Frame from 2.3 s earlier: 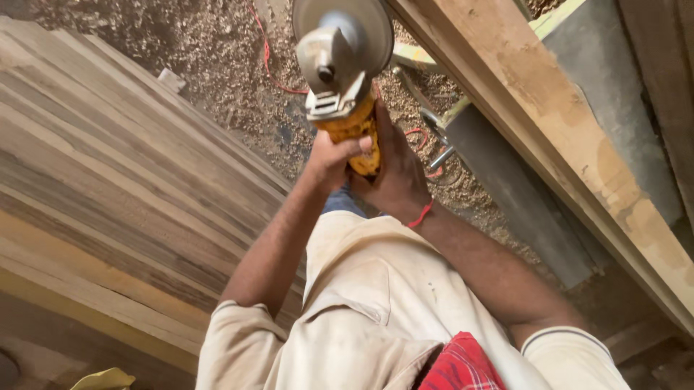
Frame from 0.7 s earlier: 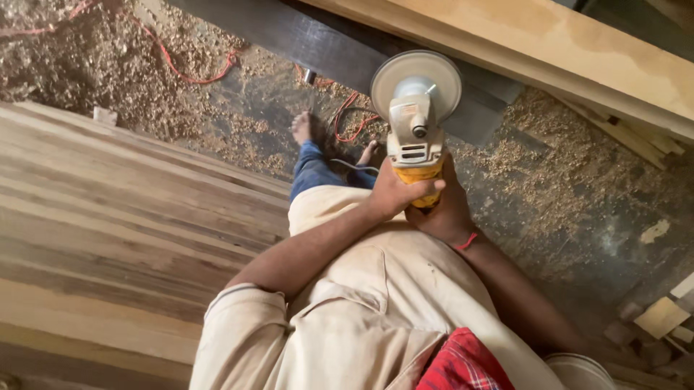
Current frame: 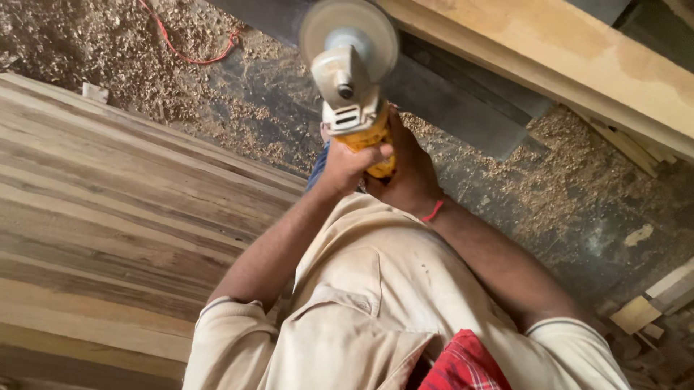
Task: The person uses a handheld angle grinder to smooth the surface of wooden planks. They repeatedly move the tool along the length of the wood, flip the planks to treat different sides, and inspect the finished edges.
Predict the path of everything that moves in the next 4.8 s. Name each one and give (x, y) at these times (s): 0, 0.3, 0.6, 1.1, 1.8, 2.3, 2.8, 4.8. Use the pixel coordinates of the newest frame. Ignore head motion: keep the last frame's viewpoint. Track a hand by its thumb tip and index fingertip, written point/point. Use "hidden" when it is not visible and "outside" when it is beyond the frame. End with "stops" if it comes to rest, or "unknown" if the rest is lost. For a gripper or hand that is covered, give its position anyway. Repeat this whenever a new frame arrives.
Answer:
yellow angle grinder: (354, 114) (411, 130) (468, 147) (570, 187) (672, 221) (580, 208) (395, 134) (621, 289)
long pale wooden plank with stepped edge: (520, 43) (520, 43) (520, 43) (520, 43) (520, 43) (520, 43) (520, 43) outside
left hand: (386, 151)/(382, 119) (437, 168)/(432, 136) (489, 187)/(484, 159) (585, 224)/(570, 175) (685, 263)/(678, 220) (608, 238)/(608, 211) (423, 157)/(421, 119) outside
right hand: (364, 173)/(391, 107) (403, 184)/(432, 123) (448, 199)/(485, 146) (529, 223)/(570, 187) (652, 272)/(693, 220) (574, 261)/(600, 196) (405, 196)/(416, 107) (576, 287)/(586, 278)

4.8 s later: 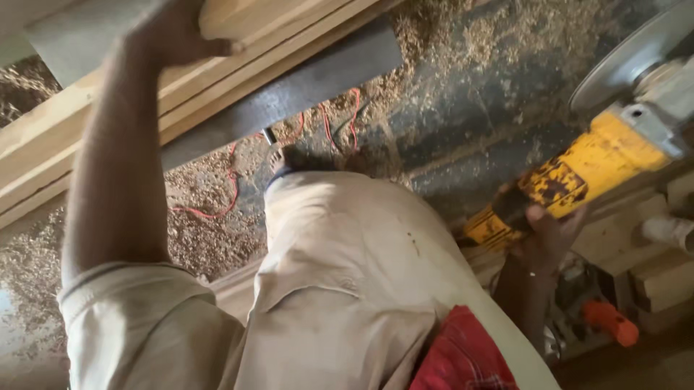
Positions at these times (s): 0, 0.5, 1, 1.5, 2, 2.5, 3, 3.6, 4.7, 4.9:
yellow angle grinder: (602, 157) (580, 151) (488, 129) (235, 196) (113, 243) (12, 298) (182, 210) (416, 120) (70, 255) (55, 270)
long pale wooden plank with stepped edge: (184, 70) (169, 88) (150, 111) outside stops
right hand: (536, 203)/(559, 171) (526, 202)/(555, 166) (462, 192)/(492, 139) (281, 246)/(239, 177) (160, 284)/(102, 230) (86, 318)/(11, 270) (225, 261)/(186, 189) (416, 179)/(425, 108) (135, 293)/(90, 227) (102, 307)/(61, 247)

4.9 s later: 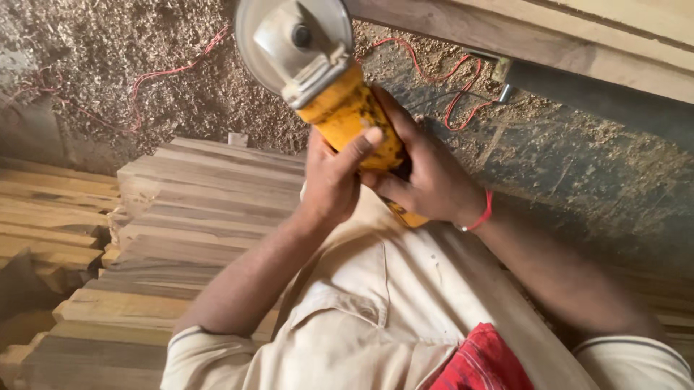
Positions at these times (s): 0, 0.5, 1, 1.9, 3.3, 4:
yellow angle grinder: (334, 100) (392, 92) (573, 145) (692, 193) (407, 112) (677, 187)
left hand: (373, 135)/(361, 97) (426, 130)/(408, 89) (590, 186)/(572, 145) outside/(692, 191) (441, 154)/(423, 112) outside/(672, 187)
right hand: (362, 179)/(378, 83) (409, 166)/(440, 84) (561, 208)/(616, 149) (656, 244)/outside (416, 200)/(457, 108) (638, 255)/outside

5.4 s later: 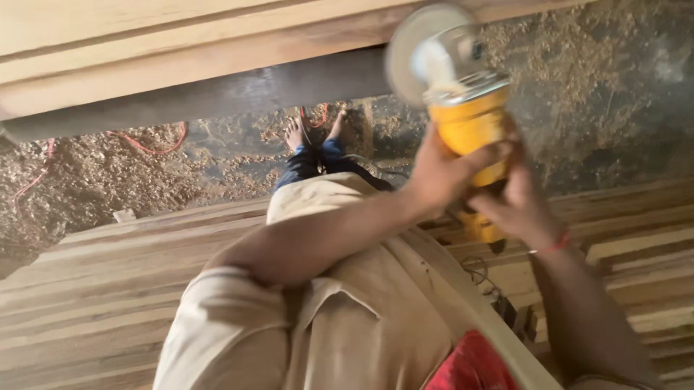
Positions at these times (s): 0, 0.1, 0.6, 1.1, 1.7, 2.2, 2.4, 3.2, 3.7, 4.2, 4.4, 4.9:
yellow angle grinder: (466, 117) (406, 119) (327, 116) (534, 97) (545, 101) (323, 132) (340, 128) (574, 104) (381, 128) (263, 153) (205, 166) (208, 162)
left hand: (498, 147)/(479, 111) (437, 153)/(423, 115) (370, 151)/(356, 120) (568, 132)/(540, 93) (574, 136)/(540, 97) (372, 168)/(364, 137) (387, 164)/(381, 137) (611, 140)/(568, 97) (423, 162)/(401, 122) (303, 180)/(289, 150) (248, 189)/(240, 159) (258, 190)/(252, 159)
right hand: (459, 185)/(481, 123) (414, 191)/(426, 124) (352, 198)/(368, 106) (520, 170)/(574, 91) (522, 173)/(573, 98) (357, 211)/(373, 122) (371, 206)/(389, 120) (547, 177)/(598, 111) (396, 201)/(404, 116) (300, 224)/(293, 136) (263, 231)/(237, 145) (270, 233)/(250, 144)

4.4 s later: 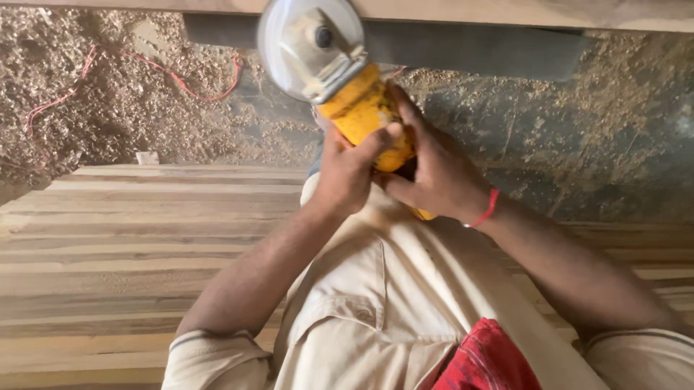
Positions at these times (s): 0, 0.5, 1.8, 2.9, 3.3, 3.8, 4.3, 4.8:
yellow angle grinder: (349, 95) (359, 90) (670, 141) (136, 116) outside (182, 133) (159, 124) (328, 99)
left hand: (390, 130)/(382, 99) (403, 133)/(396, 101) outside/(667, 139) (185, 139)/(182, 106) (8, 167)/(25, 136) (210, 156)/(204, 124) (199, 146)/(186, 110) (366, 128)/(348, 90)
right hand: (379, 180)/(397, 79) (391, 182)/(414, 82) (638, 201)/(686, 149) (214, 191)/(166, 83) (96, 211)/(6, 111) (223, 199)/(195, 112) (212, 193)/(180, 99) (357, 173)/(365, 77)

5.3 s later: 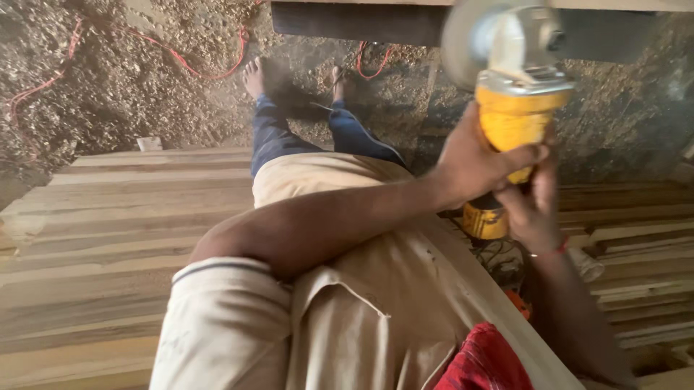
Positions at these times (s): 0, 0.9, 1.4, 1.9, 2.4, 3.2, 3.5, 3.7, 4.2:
yellow angle grinder: (516, 108) (156, 113) (39, 132) (147, 115) (215, 118) (199, 114) (431, 147) (518, 164) (603, 184)
left hand: (537, 154)/(506, 105) (196, 143)/(183, 104) (81, 157)/(75, 119) (191, 145)/(178, 102) (253, 150)/(239, 106) (246, 150)/(239, 113) (462, 183)/(456, 151) (539, 199)/(534, 170) (621, 213)/(602, 183)
right hand: (491, 177)/(528, 115) (213, 190)/(181, 93) (121, 212)/(48, 108) (200, 197)/(161, 99) (242, 200)/(226, 107) (250, 202)/(243, 100) (422, 219)/(469, 144) (496, 227)/(553, 164) (577, 235)/(636, 186)

